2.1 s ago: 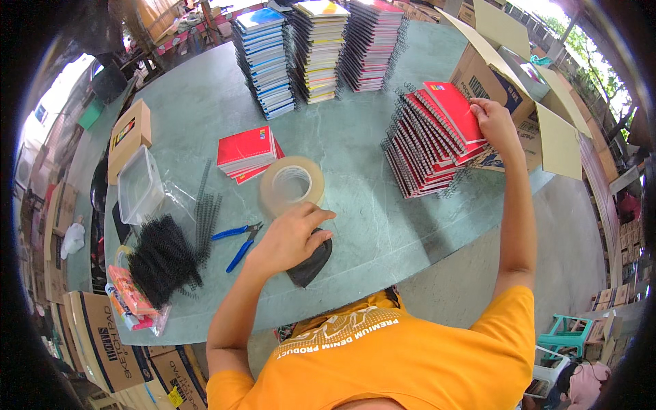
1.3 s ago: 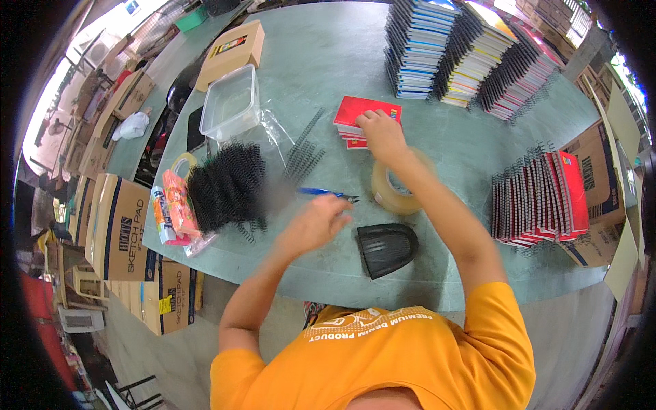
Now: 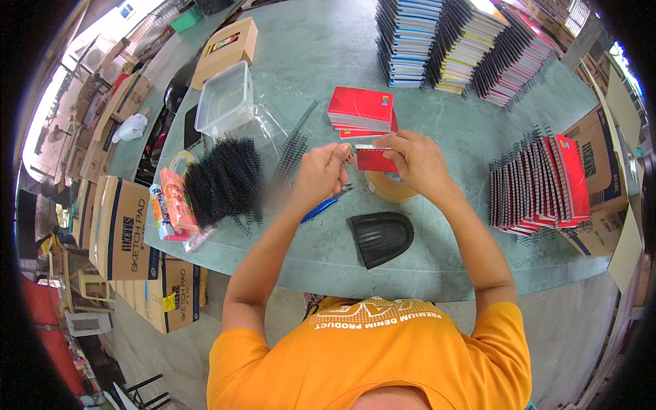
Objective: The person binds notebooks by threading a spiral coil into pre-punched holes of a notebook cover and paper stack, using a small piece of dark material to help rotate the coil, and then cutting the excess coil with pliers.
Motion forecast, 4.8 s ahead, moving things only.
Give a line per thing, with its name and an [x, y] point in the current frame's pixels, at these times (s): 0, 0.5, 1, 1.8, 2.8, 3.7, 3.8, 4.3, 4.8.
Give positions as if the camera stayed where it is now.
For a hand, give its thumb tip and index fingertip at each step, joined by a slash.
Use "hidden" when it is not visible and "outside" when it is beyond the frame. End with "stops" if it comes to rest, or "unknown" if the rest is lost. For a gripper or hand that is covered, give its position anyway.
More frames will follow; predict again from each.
black rubber piece: [381, 238] [381, 238] [388, 244] [344, 139] [383, 143] [391, 228] stops
red notebook: [390, 160] [391, 160] [397, 158] [402, 162] [404, 165] [407, 168] [406, 168] [387, 168] [406, 180]
black spiral coil: [320, 159] [322, 152] [331, 150] [347, 146] [373, 152] [394, 158] [393, 159] [379, 160] [402, 175]
left hand: [347, 149]/[346, 160] [351, 156]/[346, 146] [388, 232]/[393, 209] [345, 158]/[351, 133] [383, 157]/[399, 138] [411, 170]/[414, 152] [407, 171]/[409, 155] [427, 181]/[429, 169] [389, 176]/[396, 157]
right hand: [388, 154]/[379, 145] [374, 158]/[375, 151] [361, 157]/[357, 146] [411, 166]/[407, 152] [406, 175]/[399, 161] [416, 167]/[408, 154] [413, 173]/[405, 163] [413, 180]/[409, 177] [421, 190]/[418, 162]

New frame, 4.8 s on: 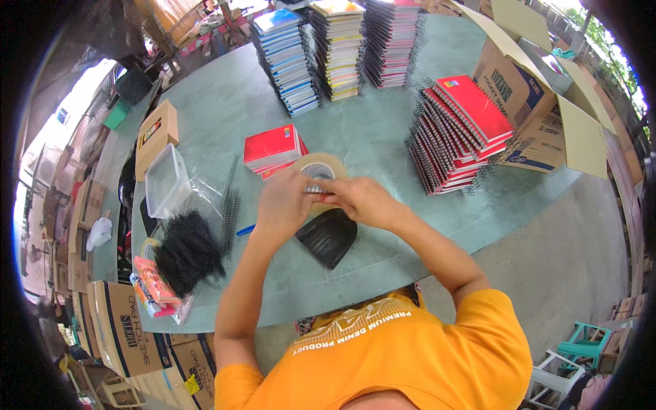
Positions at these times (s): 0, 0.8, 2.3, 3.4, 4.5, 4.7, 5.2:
black rubber piece: [328, 237] [328, 237] [328, 237] [270, 200] [297, 188] [290, 178] [327, 211]
red notebook: [317, 192] [471, 103] [479, 111] stops
red notebook: [271, 143] [271, 143] [306, 189] [316, 184] [321, 181] [316, 183] [306, 180]
black spiral coil: [315, 189] [451, 111] [460, 117] stops
black spiral coil: hidden hidden [254, 208] [269, 184] [304, 181] [291, 181] [294, 178]
left hand: [305, 195]/[305, 177] [314, 207]/[312, 196] [271, 196]/[266, 194] [271, 221]/[256, 204] [278, 193]/[276, 177] [286, 186]/[283, 172] [314, 206]/[318, 189]
right hand: [336, 194]/[323, 172] [460, 126]/[461, 105] [310, 184]/[294, 179] [329, 181]/[323, 174] [324, 187]/[313, 176] stops

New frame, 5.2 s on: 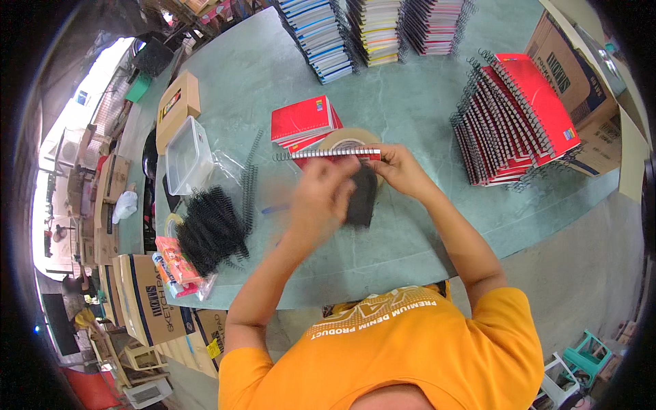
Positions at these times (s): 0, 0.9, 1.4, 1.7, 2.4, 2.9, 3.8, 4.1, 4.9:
black rubber piece: [359, 197] [360, 231] stops
red notebook: [336, 158] [336, 168] [336, 168] [342, 165] [514, 41] [529, 89] [535, 97] stops
red notebook: [300, 118] [300, 118] [300, 118] [300, 118] [300, 118] [300, 118] [300, 118] [298, 119] [335, 160]
black spiral coil: [324, 154] [324, 163] [325, 164] [339, 161] [481, 54] [510, 92] [516, 104] stops
black spiral coil: hidden hidden hidden hidden hidden hidden hidden [250, 181] [274, 188]
left hand: [345, 190]/[349, 172] [370, 165]/[375, 148] [373, 166]/[373, 153] [336, 172]/[330, 157] [442, 216]/[451, 163] [387, 198]/[390, 173] [334, 205]/[332, 190] [267, 187]/[258, 181] [296, 176]/[292, 169]
right hand: [360, 169]/[347, 159] [371, 169]/[364, 162] [368, 166]/[365, 161] [365, 173]/[367, 159] [557, 52]/[539, 22] [568, 108]/[558, 91] [311, 124]/[305, 112] [312, 134]/[299, 127] [325, 157]/[321, 150]

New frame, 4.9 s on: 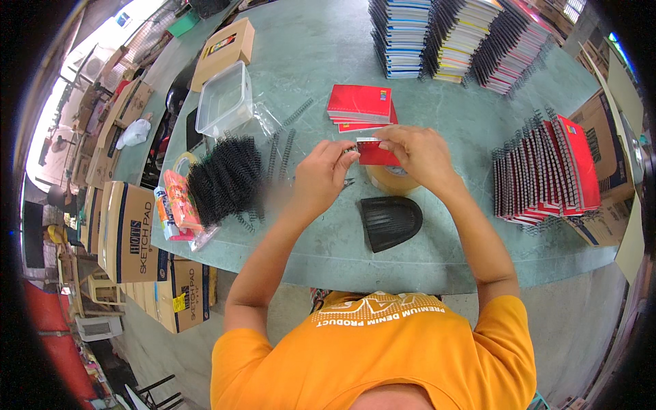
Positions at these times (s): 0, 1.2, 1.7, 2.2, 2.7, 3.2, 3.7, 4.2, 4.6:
black rubber piece: [391, 222] [396, 223] [364, 192] [368, 234] [368, 234] [371, 237] [364, 175] [376, 152] [393, 169]
red notebook: [390, 152] [401, 154] [389, 154] [390, 150] [395, 150] [383, 156] [395, 159] [399, 163] [400, 163]
black spiral coil: [323, 157] [336, 158] [341, 142] [326, 141] [334, 150] [325, 143] [334, 140] [355, 148] [354, 152]
left hand: [350, 153]/[346, 145] [395, 225]/[393, 200] [351, 179]/[359, 155] [352, 163]/[348, 141] [352, 153]/[346, 140] [370, 216]/[377, 197] [355, 168]/[363, 151] [364, 154]/[368, 136] [381, 166]/[391, 150]
right hand: [382, 145]/[379, 137] [371, 152]/[366, 136] [401, 149]/[397, 141] [383, 159]/[381, 142] [369, 150]/[367, 141] [386, 147]/[385, 133] [406, 162]/[399, 146] [406, 167]/[401, 148] [401, 173]/[392, 158]

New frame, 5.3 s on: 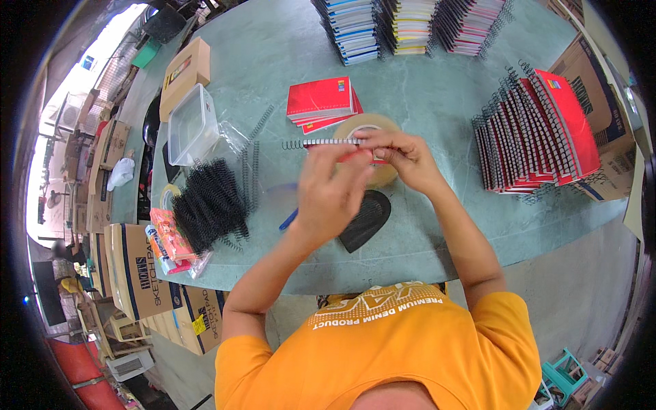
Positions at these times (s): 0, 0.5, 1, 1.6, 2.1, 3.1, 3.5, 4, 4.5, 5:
red notebook: [351, 153] [363, 157] [347, 160] [375, 157] [566, 114] [570, 120] stops
red notebook: [319, 95] [319, 95] [319, 95] [319, 95] [319, 95] [322, 101] [364, 133] [363, 149] [363, 151] [368, 148]
black spiral coil: [330, 143] [344, 153] [341, 152] [371, 156] [546, 113] [553, 122] stops
black spiral coil: hidden hidden hidden hidden hidden [265, 161] [278, 157] [289, 162] [292, 163] [296, 166]
left hand: [366, 174]/[363, 155] [366, 162]/[364, 139] [387, 163]/[391, 149] [342, 155]/[342, 130] [370, 176]/[371, 155] [286, 162]/[270, 154] [288, 157]/[283, 149] [316, 152]/[313, 148] [320, 157]/[314, 156] [317, 160]/[310, 146]
right hand: [372, 157]/[360, 140] [382, 159]/[371, 148] [387, 163]/[379, 150] [423, 171]/[396, 147] [562, 149]/[566, 119] [332, 114]/[324, 108] [368, 115]/[355, 108] [360, 142]/[348, 135] [364, 146]/[350, 139] [336, 151]/[332, 142]

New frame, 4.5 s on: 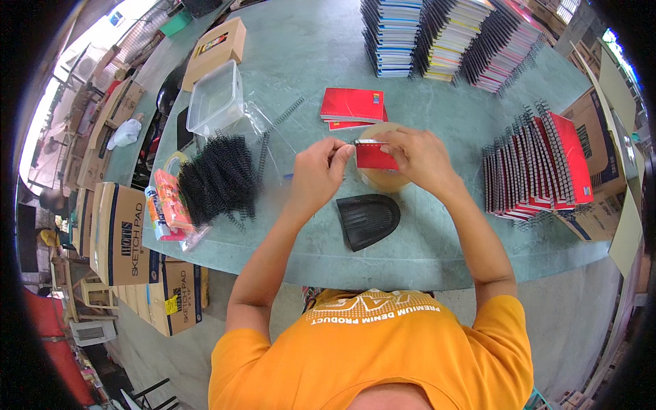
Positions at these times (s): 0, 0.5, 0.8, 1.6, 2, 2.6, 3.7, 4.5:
black rubber piece: [368, 220] [368, 220] [368, 220] [350, 180] [354, 158] [355, 139] [381, 218] [381, 218]
red notebook: [387, 156] [394, 153] [397, 147] [390, 152] [398, 156] [397, 159] [386, 155] [372, 156]
black spiral coil: [320, 152] [325, 155] [335, 161] [322, 142] [341, 144] [358, 147] [370, 147] [362, 150]
left hand: [348, 152]/[341, 151] [346, 153]/[341, 139] [376, 201]/[375, 181] [342, 179]/[354, 158] [333, 152]/[339, 131] [359, 162]/[369, 141] [392, 183]/[394, 163] [414, 168]/[419, 160]
right hand: [390, 150]/[379, 142] [365, 149]/[363, 140] [359, 144]/[357, 133] [396, 151]/[398, 141] [397, 157]/[395, 147] [392, 167]/[387, 153] [399, 162]/[390, 144] [401, 170]/[393, 167]

